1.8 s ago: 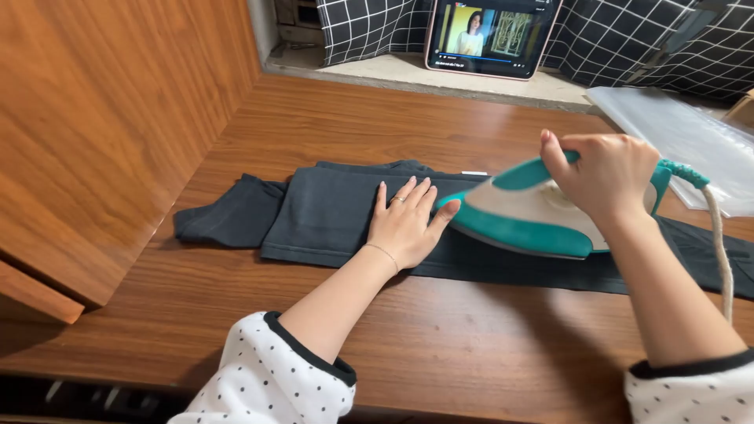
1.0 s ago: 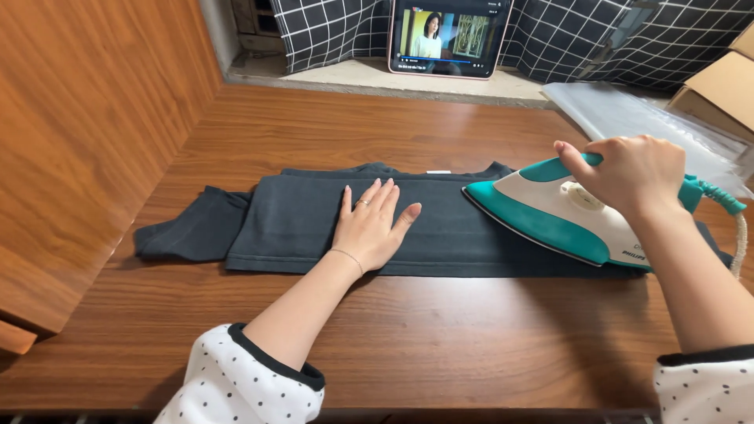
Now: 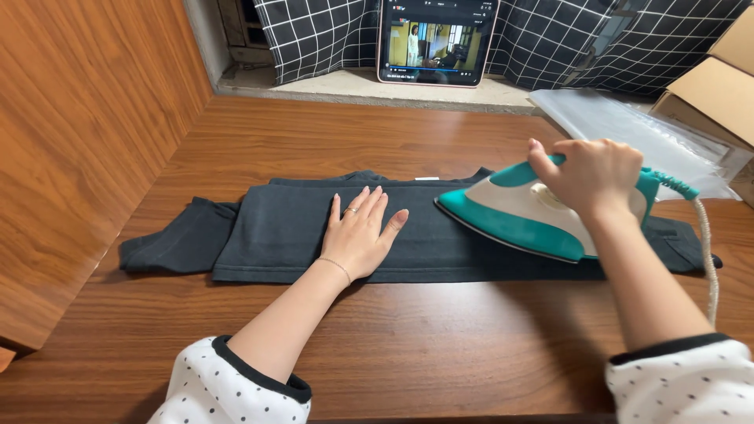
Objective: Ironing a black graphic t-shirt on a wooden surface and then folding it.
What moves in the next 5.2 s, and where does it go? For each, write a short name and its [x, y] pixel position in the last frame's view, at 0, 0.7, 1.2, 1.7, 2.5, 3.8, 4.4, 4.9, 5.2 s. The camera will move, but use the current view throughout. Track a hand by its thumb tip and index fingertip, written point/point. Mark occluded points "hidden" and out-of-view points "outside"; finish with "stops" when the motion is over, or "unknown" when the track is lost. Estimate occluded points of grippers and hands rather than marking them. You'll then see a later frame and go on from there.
teal and white steam iron: [544, 207] [519, 233] [374, 218] [375, 213] [366, 219] [356, 209] [345, 210] stops
left hand: [406, 215]/[385, 195] [403, 211]/[390, 199] [283, 199]/[286, 187] [273, 197]/[277, 185] [270, 195]/[274, 186] [261, 192]/[258, 185] [255, 191]/[257, 189] [251, 187]/[256, 188] [256, 184]/[258, 188]
right hand: [535, 143]/[554, 144] [489, 164]/[526, 192] [332, 170]/[380, 176] [332, 180]/[377, 163] [325, 195]/[368, 170] [316, 189]/[357, 159] [306, 186]/[352, 161] stops

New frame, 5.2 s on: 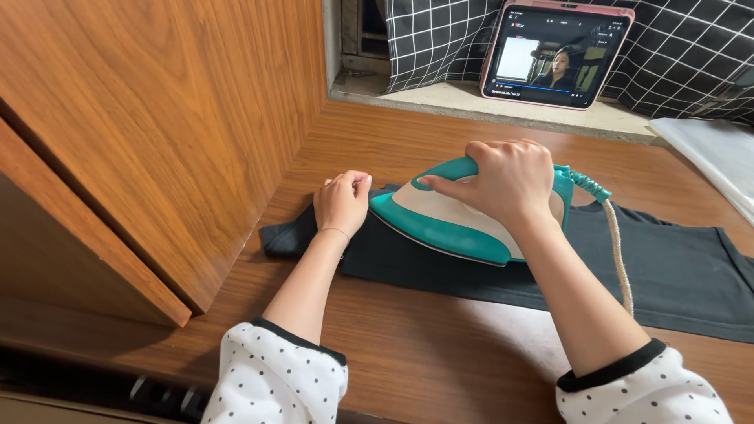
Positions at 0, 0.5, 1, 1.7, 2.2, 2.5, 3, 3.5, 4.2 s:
teal and white steam iron: [468, 212] [468, 212] [468, 212] [487, 274] [693, 260] [697, 272] [731, 268] outside [618, 268]
left hand: [368, 179]/[366, 183] [372, 182]/[364, 190] [371, 184]/[361, 191] [373, 185]/[362, 191] [545, 252]/[531, 223] [566, 259]/[540, 225] [568, 257]/[535, 222] [566, 259]/[534, 223] [536, 217]/[494, 197]
right hand: [431, 187]/[476, 167] [430, 186]/[476, 165] [430, 184]/[475, 164] [452, 273]/[495, 236] [643, 217]/[710, 221] [650, 225]/[720, 240] [678, 204]/[744, 222] outside [574, 218]/[623, 212]

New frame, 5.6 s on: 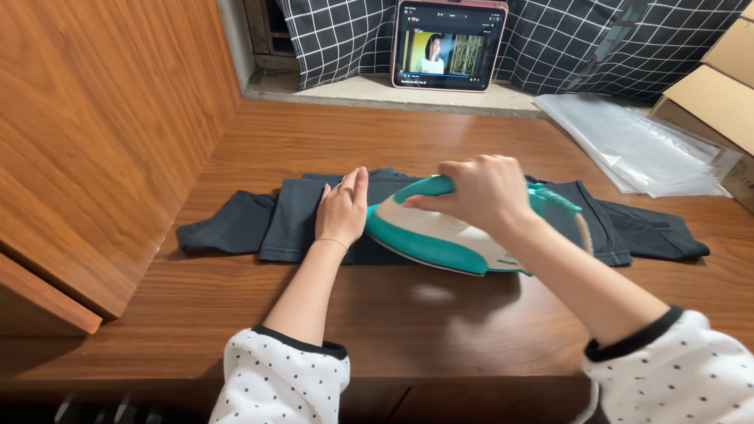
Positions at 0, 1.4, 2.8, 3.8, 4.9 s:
teal and white steam iron: [450, 228] [440, 220] [481, 217] [480, 215] [506, 224]
left hand: [365, 170]/[360, 169] [378, 178]/[357, 163] [401, 191]/[390, 178] [386, 179]/[387, 189] [533, 153]/[523, 178]
right hand: [413, 206]/[450, 185] [400, 181]/[435, 171] [450, 188]/[489, 175] [453, 192]/[488, 176] [585, 216]/[584, 213]

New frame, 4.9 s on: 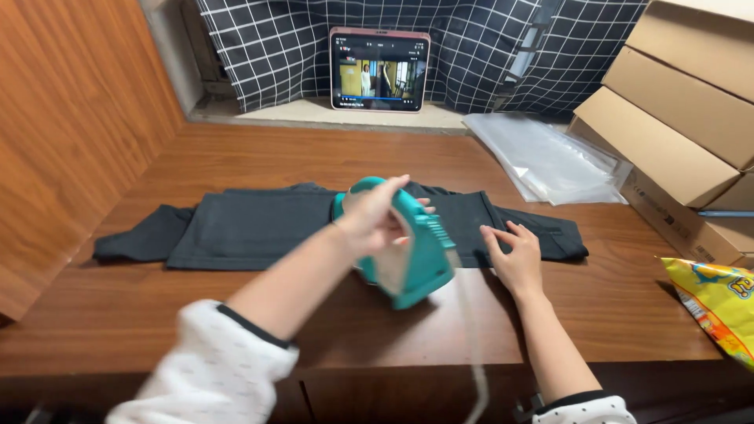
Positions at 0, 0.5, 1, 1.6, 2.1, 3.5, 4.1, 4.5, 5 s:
teal and white steam iron: [395, 241] [292, 212] [422, 217] [240, 228] [358, 220] [356, 217] [356, 221] [230, 235] [380, 236]
left hand: [410, 177]/[413, 199] [317, 202]/[289, 196] [440, 200]/[421, 190] [247, 211]/[221, 209] [374, 204]/[349, 198] [363, 196]/[351, 192] [362, 199]/[347, 180] [231, 213]/[213, 207] [386, 215]/[377, 207]
right hand: [484, 232]/[487, 229] [497, 228]/[508, 223] [504, 232]/[512, 229] [505, 235]/[514, 233] [500, 231]/[509, 232] [495, 231]/[507, 232] [500, 233]/[511, 233] [500, 236]/[510, 236] [507, 231]/[508, 234]

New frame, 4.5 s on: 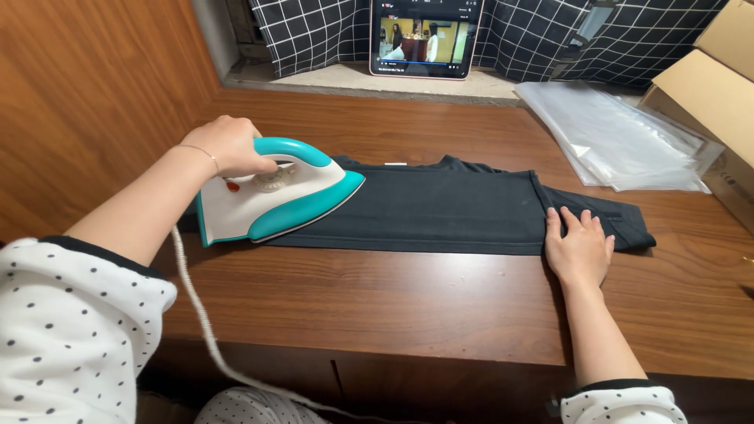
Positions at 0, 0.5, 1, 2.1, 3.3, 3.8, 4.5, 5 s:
teal and white steam iron: [273, 194] [425, 203] [421, 204] [423, 186] [242, 195] [435, 200] [338, 205] [250, 206]
left hand: [275, 172]/[257, 165] [433, 180]/[423, 172] [431, 181]/[415, 164] [435, 163]/[423, 151] [239, 173]/[217, 172] [444, 180]/[426, 176] [338, 186]/[326, 177] [245, 185]/[224, 185]

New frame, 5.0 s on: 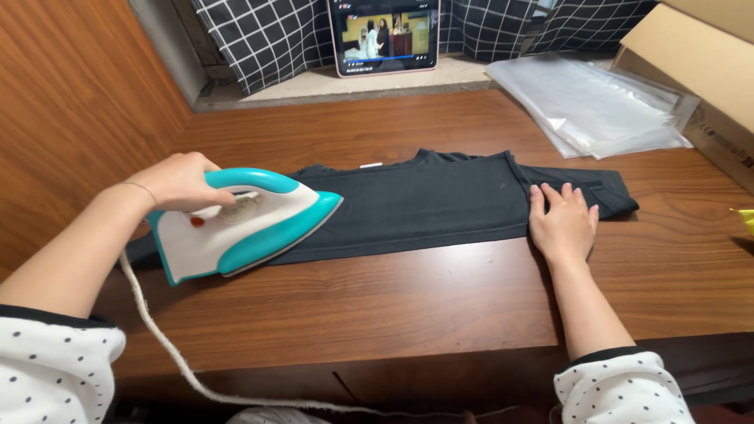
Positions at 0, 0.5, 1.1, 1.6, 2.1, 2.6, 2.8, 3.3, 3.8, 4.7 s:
teal and white steam iron: [239, 224] [444, 199] [312, 204] [247, 210] [444, 182] [336, 198] [241, 219] [243, 223] [449, 195] [198, 241]
left hand: [230, 204]/[210, 207] [453, 179]/[434, 178] [307, 182]/[298, 175] [250, 188]/[220, 189] [455, 155]/[436, 144] [339, 174]/[318, 161] [237, 202]/[218, 201] [244, 202]/[212, 200] [452, 174]/[442, 170] [204, 221]/[163, 226]

